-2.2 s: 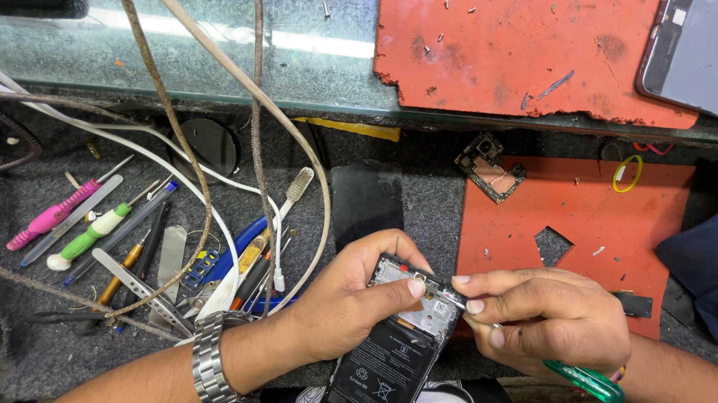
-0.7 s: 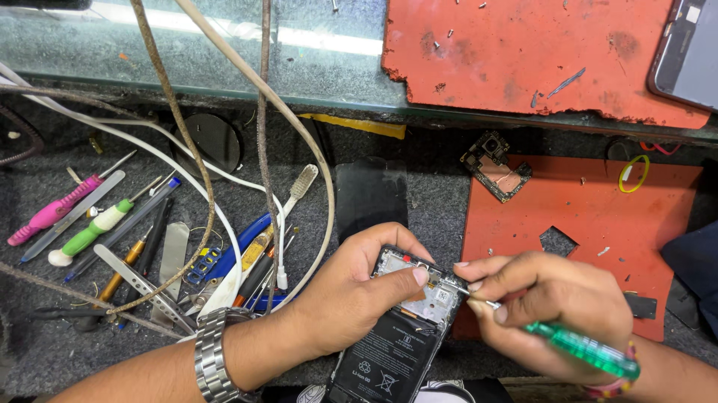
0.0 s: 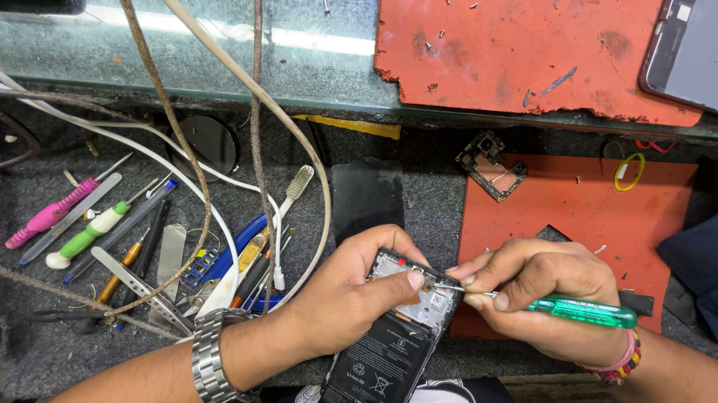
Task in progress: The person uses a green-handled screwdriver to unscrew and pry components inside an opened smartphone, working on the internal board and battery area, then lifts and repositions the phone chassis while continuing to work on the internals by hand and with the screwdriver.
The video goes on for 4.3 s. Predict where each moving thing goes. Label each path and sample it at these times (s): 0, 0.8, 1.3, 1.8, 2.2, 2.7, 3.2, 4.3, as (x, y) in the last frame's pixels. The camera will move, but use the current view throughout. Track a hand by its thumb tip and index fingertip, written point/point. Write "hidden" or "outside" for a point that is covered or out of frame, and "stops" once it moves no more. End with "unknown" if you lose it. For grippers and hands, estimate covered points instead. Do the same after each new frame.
green-handled screwdriver: (545, 305) (545, 308) (541, 336) (534, 302) (537, 303) (556, 278) (499, 323) (515, 299)
left hand: (420, 279)/(421, 270) (416, 276)/(420, 271) (421, 261)/(417, 268) (415, 260)/(415, 265) (420, 265)/(416, 270) (422, 264)/(417, 263) (425, 259)/(420, 253) (418, 261)/(437, 235)
right hand: (478, 301)/(511, 308) (479, 306)/(510, 306) (463, 307)/(485, 310) (469, 306)/(489, 301) (473, 307)/(493, 306) (492, 273)/(505, 275) (433, 289)/(440, 272) (443, 292)/(449, 278)

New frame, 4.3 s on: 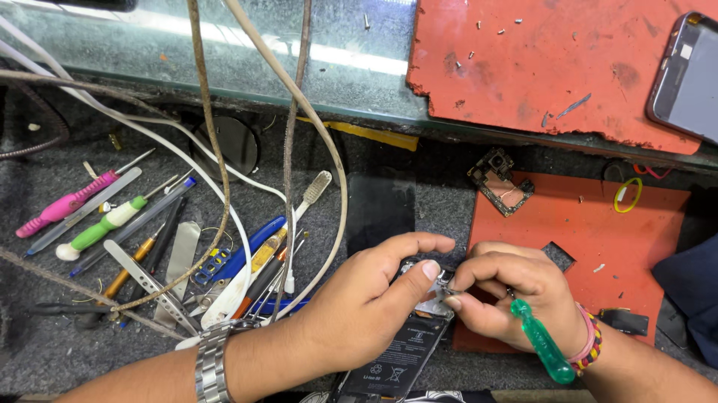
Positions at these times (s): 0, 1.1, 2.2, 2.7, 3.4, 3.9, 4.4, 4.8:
green-handled screwdriver: (523, 311) (527, 312) (496, 310) (507, 296) (502, 310) (575, 319) (476, 304) (489, 329)
opened smartphone chassis with battery: (399, 336) (393, 323) (393, 323) (398, 324) (401, 321) (402, 323) (406, 330) (420, 331)
left hand: (435, 268)/(451, 245) (407, 236)/(422, 237) (407, 238)/(419, 242) (408, 241)/(419, 245) (398, 235)/(414, 239) (417, 249)/(429, 244) (419, 258)/(433, 234) (427, 282)/(446, 246)
right hand: (452, 302)/(459, 288) (469, 297)/(498, 303) (442, 287)/(475, 289) (453, 282)/(483, 289) (445, 287)/(473, 289) (512, 266)/(516, 264) (439, 294)/(447, 267) (451, 301)/(458, 287)

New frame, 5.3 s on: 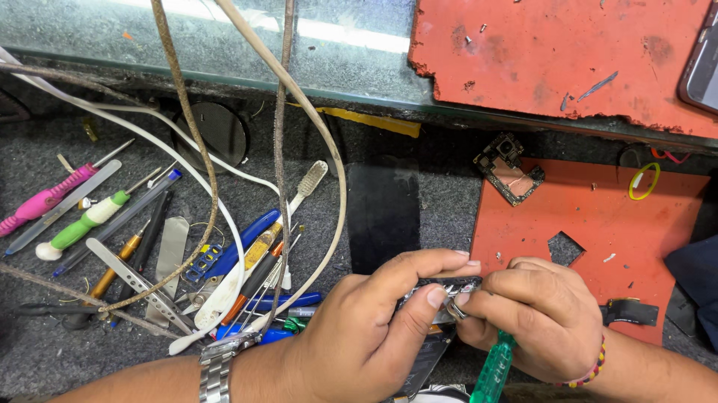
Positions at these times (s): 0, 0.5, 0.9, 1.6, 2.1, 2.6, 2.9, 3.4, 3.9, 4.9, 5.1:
green-handled screwdriver: (503, 347) (572, 288) (608, 228) (530, 299) (523, 285) (526, 271) (528, 268) (576, 245) (592, 250) (536, 293) (544, 296)
opened smartphone chassis with battery: (426, 340) (420, 332) (413, 323) (405, 315) (400, 316) (397, 323) (399, 322) (401, 317) (403, 330) (396, 323) (399, 324)
left hand: (433, 296)/(459, 258) (427, 269)/(445, 237) (430, 257)/(439, 244) (425, 253)/(435, 242) (421, 253)/(431, 243) (427, 263)/(432, 255) (424, 262)/(434, 255) (428, 256)/(410, 225) (445, 291)/(426, 237) (422, 271)/(423, 255) (428, 287)/(440, 249)
right hand: (459, 309)/(468, 297) (538, 274)/(515, 253) (592, 238)/(533, 238) (480, 278)/(510, 286) (476, 272)/(503, 281) (483, 272)/(513, 276) (482, 274)/(512, 274) (530, 232)/(546, 227) (556, 238)/(539, 255) (484, 284)/(516, 292) (488, 285)/(520, 293)

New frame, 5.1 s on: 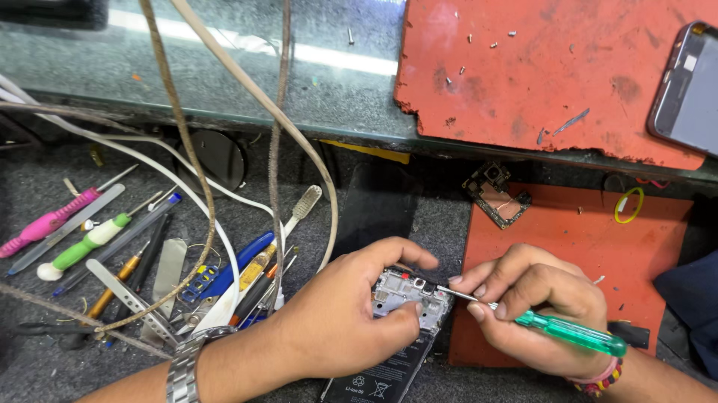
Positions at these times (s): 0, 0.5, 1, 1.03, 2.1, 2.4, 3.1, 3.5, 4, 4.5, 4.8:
green-handled screwdriver: (530, 319) (548, 334) (526, 333) (526, 331) (521, 328) (512, 327) (512, 324) (516, 332) (519, 330) (514, 317) (535, 312)
left hand: (417, 310)/(429, 272) (417, 303)/(431, 281) (409, 295)/(420, 275) (408, 297)/(420, 277) (408, 299)/(416, 280) (407, 292)/(411, 272) (409, 291)/(416, 269) (403, 298)/(412, 279) (404, 298)/(414, 279) (406, 303)/(416, 286) (411, 296)/(419, 279)
right hand: (476, 308)/(507, 316) (488, 313)/(523, 326) (470, 314)/(497, 322) (470, 315)/(498, 322) (467, 312)/(496, 319) (463, 311)/(492, 318) (461, 309)/(490, 316) (462, 315)/(492, 323) (462, 313)/(494, 323) (464, 305)/(490, 312) (479, 302)/(509, 302)

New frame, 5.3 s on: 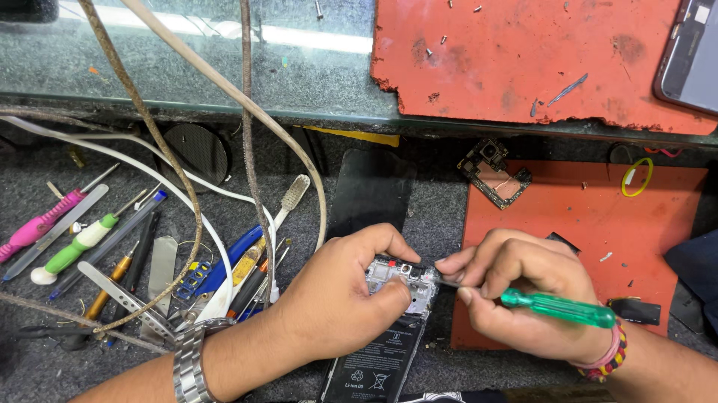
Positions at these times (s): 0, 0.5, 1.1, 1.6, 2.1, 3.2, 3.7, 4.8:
green-handled screwdriver: (521, 299) (516, 305) (516, 308) (513, 306) (506, 296) (503, 291) (513, 288) (550, 276)
right hand: (466, 293)/(494, 297) (464, 297)/(492, 302) (463, 297)/(492, 304) (461, 296)/(489, 301) (458, 291)/(486, 292) (455, 292)/(484, 294) (462, 280)/(491, 287) (504, 244)/(475, 242)

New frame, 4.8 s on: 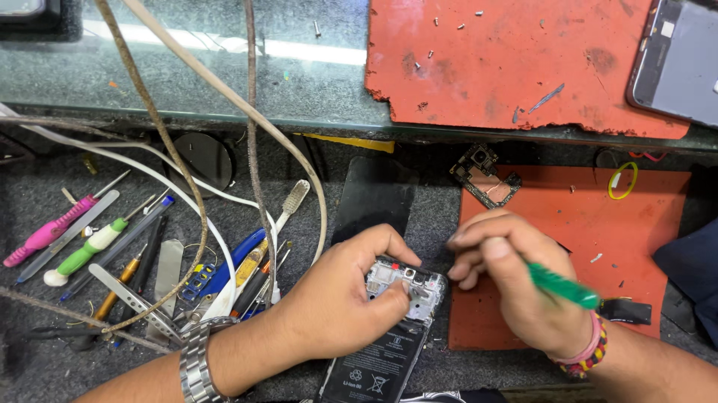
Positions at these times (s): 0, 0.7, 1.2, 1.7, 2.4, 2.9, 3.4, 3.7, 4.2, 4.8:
green-handled screwdriver: (538, 274) (512, 270) hidden hidden (495, 291) (492, 288) (491, 275) (490, 271) (489, 267) (493, 262)
opened smartphone chassis with battery: (385, 335) (380, 329) (393, 269) (395, 261) (369, 317) (369, 316) (364, 319) stops
left hand: (401, 294)/(406, 270) (406, 272)/(416, 255) (412, 239)/(411, 238) (403, 233)/(404, 228) (396, 244)/(399, 237) (395, 246)/(397, 241) (395, 247)/(395, 241) (395, 250)/(393, 243) (397, 248)/(391, 242) (394, 245)/(381, 238)
right hand: (494, 244)/(468, 243) (471, 264)/(483, 262) (460, 210)/(475, 213) unknown

